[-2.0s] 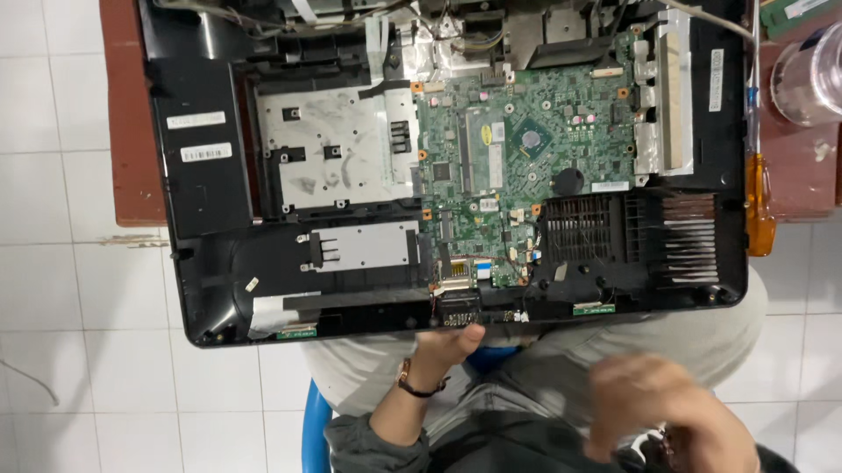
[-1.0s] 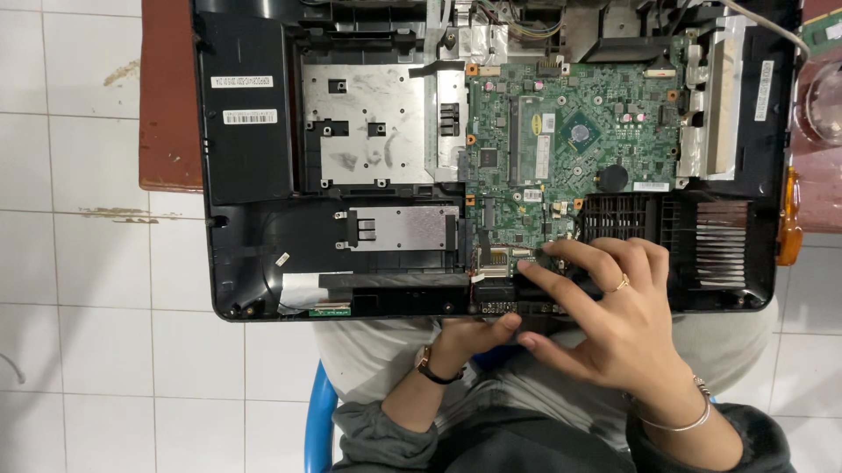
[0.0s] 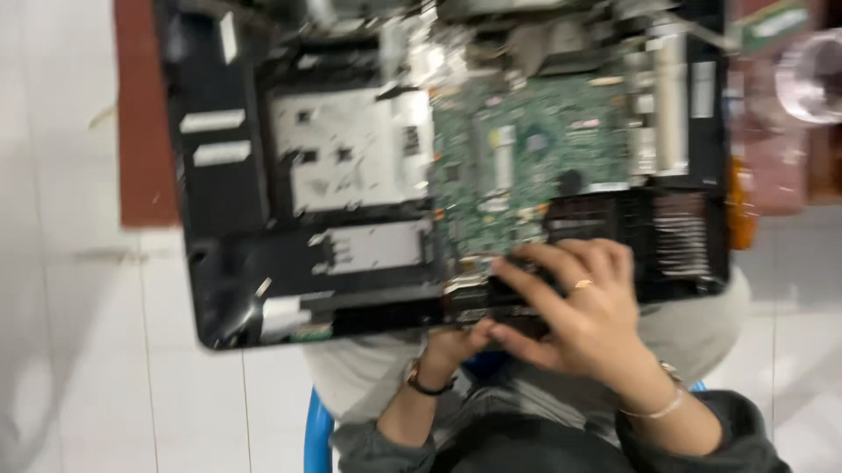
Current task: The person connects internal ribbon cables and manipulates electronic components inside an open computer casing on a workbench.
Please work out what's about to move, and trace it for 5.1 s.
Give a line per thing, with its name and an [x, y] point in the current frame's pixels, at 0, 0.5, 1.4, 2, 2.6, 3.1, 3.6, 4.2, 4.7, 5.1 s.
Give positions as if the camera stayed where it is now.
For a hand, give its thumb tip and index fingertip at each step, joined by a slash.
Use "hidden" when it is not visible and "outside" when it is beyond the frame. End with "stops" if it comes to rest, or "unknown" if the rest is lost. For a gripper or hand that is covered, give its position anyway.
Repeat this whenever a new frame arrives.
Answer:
left hand: [495, 321]/[490, 299] [425, 292]/[407, 271] [433, 300]/[412, 278] [485, 308]/[479, 301] [493, 316]/[460, 279] [493, 318]/[459, 280] [496, 314]/[463, 279] [500, 314]/[467, 280] [495, 317]/[470, 286] [500, 310]/[470, 276]
right hand: [490, 325]/[497, 263] [519, 348]/[525, 276] [507, 352]/[513, 288] [490, 337]/[495, 289] [490, 325]/[495, 280] [495, 330]/[498, 282] [493, 324]/[497, 280] stops

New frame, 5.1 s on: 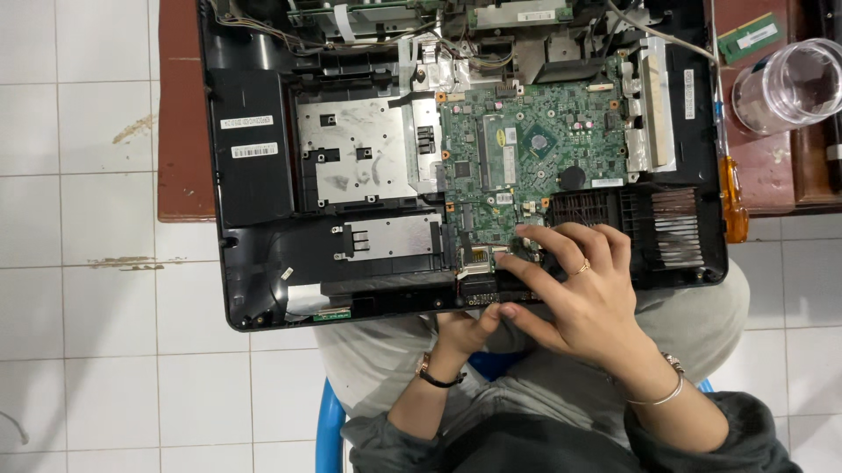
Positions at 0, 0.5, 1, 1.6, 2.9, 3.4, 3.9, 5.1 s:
left hand: [509, 302]/[480, 269] [509, 303]/[475, 266] [507, 306]/[495, 267] [518, 300]/[509, 267] [521, 303]/[513, 273] stops
right hand: [500, 300]/[503, 262] [502, 302]/[502, 255] [514, 258]/[505, 245] [509, 252]/[500, 257] [516, 268]/[510, 256] [510, 307]/[498, 262] [511, 314]/[503, 263] [510, 321]/[499, 275]

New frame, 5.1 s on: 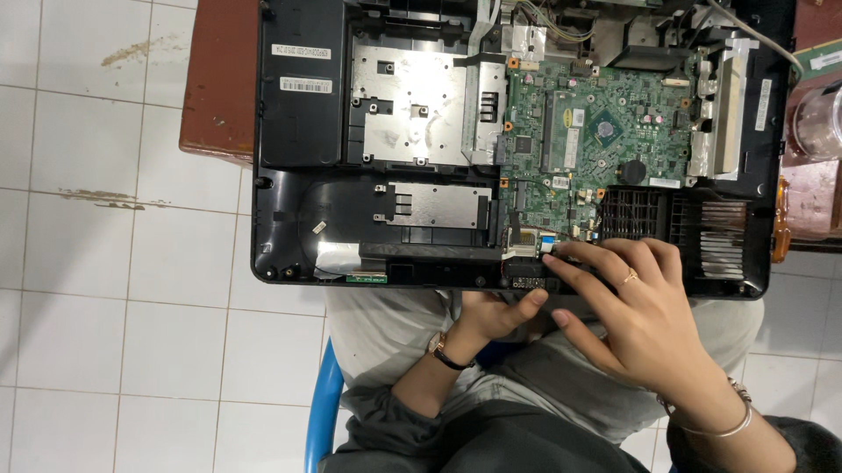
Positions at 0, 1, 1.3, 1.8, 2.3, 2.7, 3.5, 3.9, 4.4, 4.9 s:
white ribbon cable with blue tip: [547, 243] [548, 244] [547, 244] [548, 242] [551, 240] [558, 240] [582, 243] hidden hidden hidden
left hand: [545, 295]/[543, 262] [540, 293]/[536, 270] [539, 294]/[534, 269] [545, 300]/[544, 261] [540, 298]/[533, 262] [560, 343]/[547, 336] [572, 239]/[563, 240] [581, 258]/[577, 250] [518, 243]/[511, 228] [541, 257]/[534, 247]
right hand: [554, 309]/[548, 260] [551, 313]/[545, 255] [555, 315]/[547, 259] [554, 309]/[548, 256] [553, 305]/[551, 254] [559, 309]/[558, 250] [575, 302]/[582, 241] [599, 309]/[609, 249] [646, 326]/[633, 278] [611, 317]/[608, 269]

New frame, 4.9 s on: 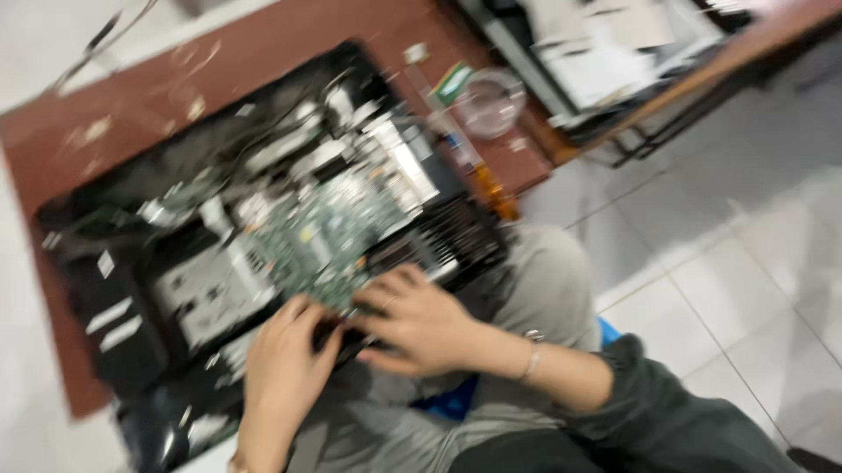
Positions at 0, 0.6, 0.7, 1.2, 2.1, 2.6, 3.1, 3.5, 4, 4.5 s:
left hand: [341, 327]/[335, 323] [333, 321]/[334, 319] [331, 315]/[334, 315] [332, 310]/[333, 313] [331, 327]/[332, 320] [327, 332]/[331, 314] [330, 338]/[334, 318] stops
right hand: [357, 355]/[350, 319] [354, 350]/[348, 323] [354, 350]/[348, 322] [354, 349]/[351, 323] [356, 350]/[347, 312] [356, 352]/[342, 310] [361, 342]/[340, 308] [362, 331]/[347, 310] [363, 336]/[347, 308] [363, 339]/[346, 307]

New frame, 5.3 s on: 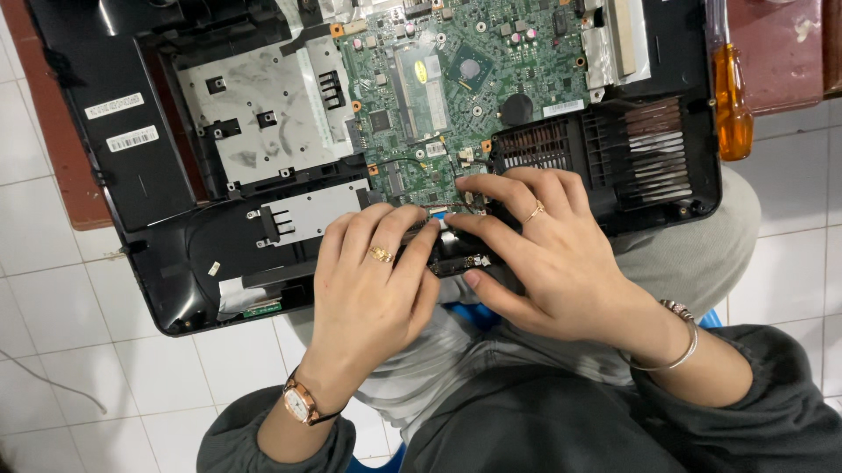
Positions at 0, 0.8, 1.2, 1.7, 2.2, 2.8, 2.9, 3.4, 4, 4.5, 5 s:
left hand: [426, 253]/[432, 219] [432, 255]/[432, 219] [436, 252]/[434, 218] [437, 252]/[435, 221] [436, 254]/[436, 219] [436, 252]/[438, 224] [431, 256]/[436, 228] [427, 236]/[440, 215] [434, 238]/[437, 222] [433, 227]/[437, 230] [448, 281]/[439, 229]
right hand: [464, 273]/[452, 217] [464, 265]/[444, 226] [461, 269]/[444, 225] [460, 270]/[446, 227] [461, 272]/[448, 229] [461, 274]/[446, 228] [460, 274]/[443, 227] [459, 274]/[454, 231] [459, 275]/[452, 228] [457, 273]/[462, 236] [467, 271]/[459, 222]

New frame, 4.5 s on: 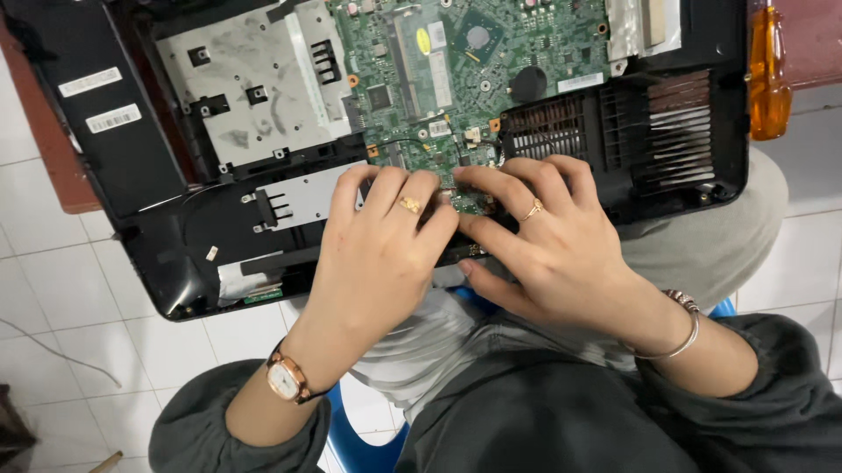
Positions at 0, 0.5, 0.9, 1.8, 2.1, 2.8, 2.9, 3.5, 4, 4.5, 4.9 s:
left hand: [434, 210]/[438, 212] [449, 267]/[440, 212] [453, 267]/[432, 203] [423, 213]/[436, 195] [424, 211]/[437, 197] [425, 212]/[437, 199] [423, 210]/[437, 192] [429, 212]/[438, 195] [431, 220]/[437, 201] [429, 222]/[439, 200] [419, 214]/[441, 184]
right hand: [458, 257]/[465, 218] [469, 256]/[462, 204] [481, 225]/[456, 193] [482, 234]/[467, 189] [478, 227]/[460, 192] [477, 227]/[459, 196] [480, 224]/[458, 194] [474, 226]/[457, 188] [475, 217]/[455, 187] [474, 215]/[454, 190] [473, 232]/[464, 186]

